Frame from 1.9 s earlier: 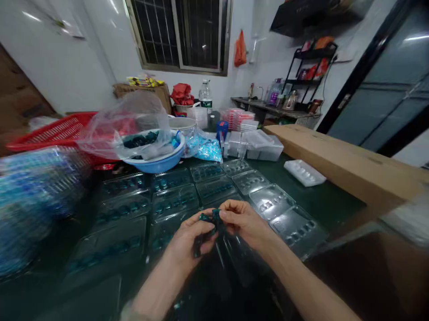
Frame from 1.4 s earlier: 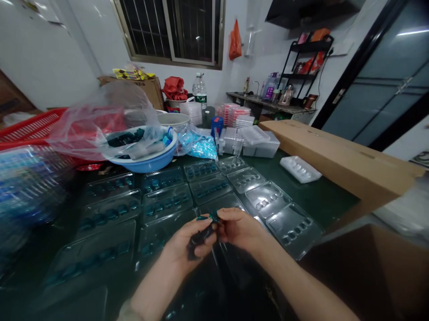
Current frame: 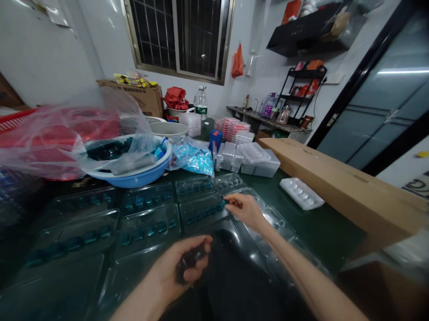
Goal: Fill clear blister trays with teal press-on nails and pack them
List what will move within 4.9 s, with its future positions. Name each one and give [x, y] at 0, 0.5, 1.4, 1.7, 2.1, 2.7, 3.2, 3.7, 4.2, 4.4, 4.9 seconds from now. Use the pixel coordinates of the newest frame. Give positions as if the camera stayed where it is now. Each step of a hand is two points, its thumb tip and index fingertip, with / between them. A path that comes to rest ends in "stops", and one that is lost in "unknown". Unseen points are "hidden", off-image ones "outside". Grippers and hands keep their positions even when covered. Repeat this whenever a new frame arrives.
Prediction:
bunch of teal press-on nails: [188, 261] [163, 265] [175, 251] [177, 258] [178, 271] [173, 276] [170, 256] [176, 260] [170, 257] [168, 273] [139, 293]
teal press-on nail: [225, 202] [218, 185] hidden hidden hidden hidden hidden hidden hidden hidden hidden
teal press-on nail: hidden hidden hidden [193, 246] [201, 235] [202, 231] [195, 244] [196, 251] [204, 252] [205, 255] [184, 275]
left hand: [204, 237]/[210, 239] [183, 238]/[189, 238] [183, 231]/[184, 233] [187, 236]/[192, 236] [192, 248]/[196, 237] [188, 252]/[187, 241] [191, 248]/[192, 255] [194, 258]/[195, 269] [188, 254]/[187, 264] [182, 248]/[182, 257] [156, 254]/[162, 263]
right hand: [226, 206]/[223, 200] [219, 187]/[220, 185] [187, 250]/[181, 247] [198, 254]/[189, 250] [206, 232]/[205, 241] [206, 225]/[204, 235] [197, 242]/[197, 252] [197, 256]/[194, 257] [211, 245]/[206, 245] [211, 246]/[206, 240] [191, 274]/[186, 274]

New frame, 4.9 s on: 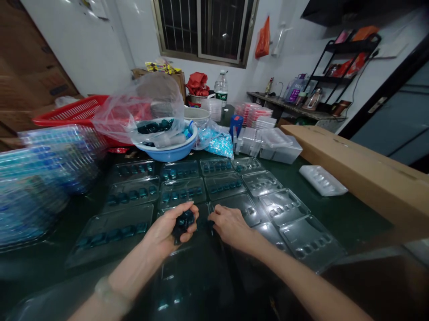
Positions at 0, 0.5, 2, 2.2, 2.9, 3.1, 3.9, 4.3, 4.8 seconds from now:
bunch of teal press-on nails: [183, 223] [195, 242] [224, 235] [229, 217] [207, 208] [210, 206] [218, 216] [221, 224] [221, 217]
teal press-on nail: hidden hidden [239, 213] [242, 201] [242, 164] [240, 166] hidden hidden hidden
left hand: [193, 202]/[196, 209] [211, 216]/[212, 224] [237, 211]/[237, 221] [238, 197]/[240, 208] [213, 190]/[219, 196] [213, 188]/[222, 192] [226, 200]/[229, 202] [232, 207]/[236, 204] [232, 201]/[233, 206]
right hand: [216, 224]/[211, 224] [218, 217]/[216, 219] [246, 219]/[243, 214] [249, 203]/[246, 199] [244, 165]/[245, 163] [242, 166]/[243, 164] [236, 216]/[230, 218] [241, 207]/[239, 210] [241, 207]/[234, 201]

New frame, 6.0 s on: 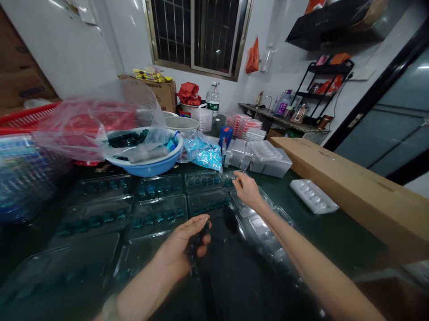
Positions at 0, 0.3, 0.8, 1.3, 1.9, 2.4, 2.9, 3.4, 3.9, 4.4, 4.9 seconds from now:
bunch of teal press-on nails: [196, 240] [200, 250] [198, 267] [190, 294] [190, 280] [202, 257] [205, 232] [194, 233] [192, 235] [218, 225] [213, 226]
teal press-on nail: hidden [212, 231] [213, 244] [217, 251] [218, 250] [221, 236] [247, 178] [242, 177] stops
left hand: [207, 219]/[207, 217] [212, 227]/[209, 225] [210, 237]/[214, 235] [215, 254]/[211, 263] [213, 248]/[210, 257] [220, 232]/[218, 237] [215, 208]/[220, 216] [203, 212]/[208, 218] [203, 216]/[207, 221] [229, 208]/[232, 210] [224, 207]/[228, 211]
right hand: [232, 185]/[231, 181] [216, 238]/[214, 240] [220, 245]/[221, 252] [219, 252]/[220, 255] [225, 253]/[226, 238] [228, 239]/[223, 233] [247, 178]/[247, 178] [242, 177]/[243, 175] stops

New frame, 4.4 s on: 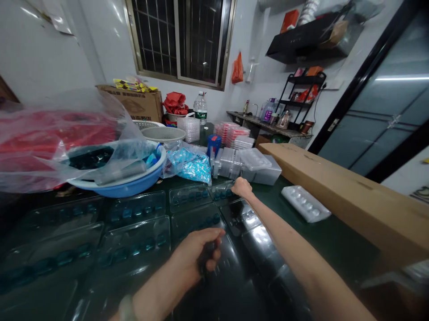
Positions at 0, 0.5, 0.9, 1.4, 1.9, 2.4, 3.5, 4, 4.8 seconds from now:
bunch of teal press-on nails: [206, 255] [201, 257] [185, 264] [183, 306] outside hidden outside outside [173, 283]
teal press-on nail: hidden hidden hidden hidden [201, 270] [200, 287] [208, 287] [210, 283] [241, 187]
left hand: [219, 231]/[223, 233] [213, 232]/[218, 235] [185, 227]/[203, 232] [195, 258]/[207, 275] [196, 277]/[200, 266] [202, 280]/[198, 288] [204, 286]/[206, 291] [207, 277]/[207, 294] [194, 251]/[198, 251]
right hand: [233, 186]/[236, 185] [232, 188]/[234, 186] [222, 201]/[220, 196] [203, 291]/[193, 286] [198, 288]/[198, 265] [208, 291]/[204, 289] [213, 286]/[215, 296] [221, 290]/[217, 266] [240, 185]/[240, 184]

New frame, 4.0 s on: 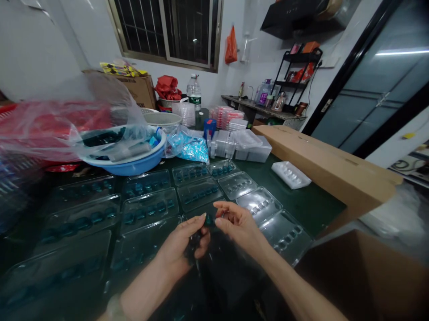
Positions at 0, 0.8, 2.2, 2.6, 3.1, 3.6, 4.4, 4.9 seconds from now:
bunch of teal press-on nails: [193, 244] [182, 224] [199, 253] [177, 280] [192, 253] [183, 254] [197, 262] hidden
teal press-on nail: [208, 219] [234, 164] hidden hidden hidden hidden hidden hidden
teal press-on nail: hidden hidden hidden [231, 232] [213, 231] [217, 229] [221, 237] [225, 249]
teal press-on nail: hidden hidden hidden [221, 234] [207, 231] [205, 230] [215, 238] [217, 253]
left hand: [207, 216]/[207, 226] [196, 205]/[199, 206] [212, 226]/[218, 237] [207, 246]/[211, 255] [209, 224]/[210, 232] [200, 221]/[197, 226] [218, 236]/[216, 237] [215, 257]/[210, 250]
right hand: [217, 221]/[213, 210] [233, 162]/[233, 161] [213, 238]/[207, 239] [230, 230]/[230, 228] [217, 229]/[219, 228] [222, 228]/[224, 227] [225, 236]/[226, 235] [230, 249]/[225, 242]

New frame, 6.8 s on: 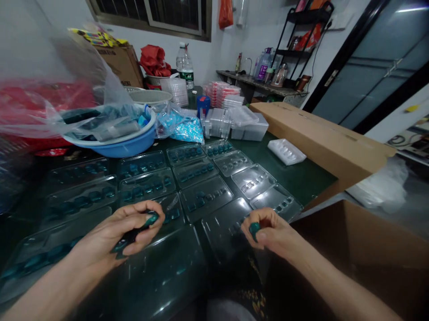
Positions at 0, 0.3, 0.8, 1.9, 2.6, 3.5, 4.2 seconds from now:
bunch of teal press-on nails: [125, 243] [178, 272] [176, 282] [174, 243] [179, 230] [187, 225] [184, 221]
teal press-on nail: [255, 229] [222, 236] [213, 246] [224, 168] hidden hidden hidden
teal press-on nail: [152, 218] [206, 244] [201, 259] [193, 218] [193, 205] [230, 162] [224, 167]
left hand: [169, 222]/[176, 220] [205, 247]/[217, 227] [203, 255]/[211, 248] [195, 214]/[200, 215] [196, 203]/[200, 203] [197, 206]/[203, 197] [195, 202]/[203, 197]
right hand: [250, 241]/[251, 240] [228, 238]/[227, 242] [219, 240]/[222, 249] [225, 165]/[222, 163] [210, 187]/[205, 175] [230, 161]/[229, 160] [225, 163]/[228, 164]

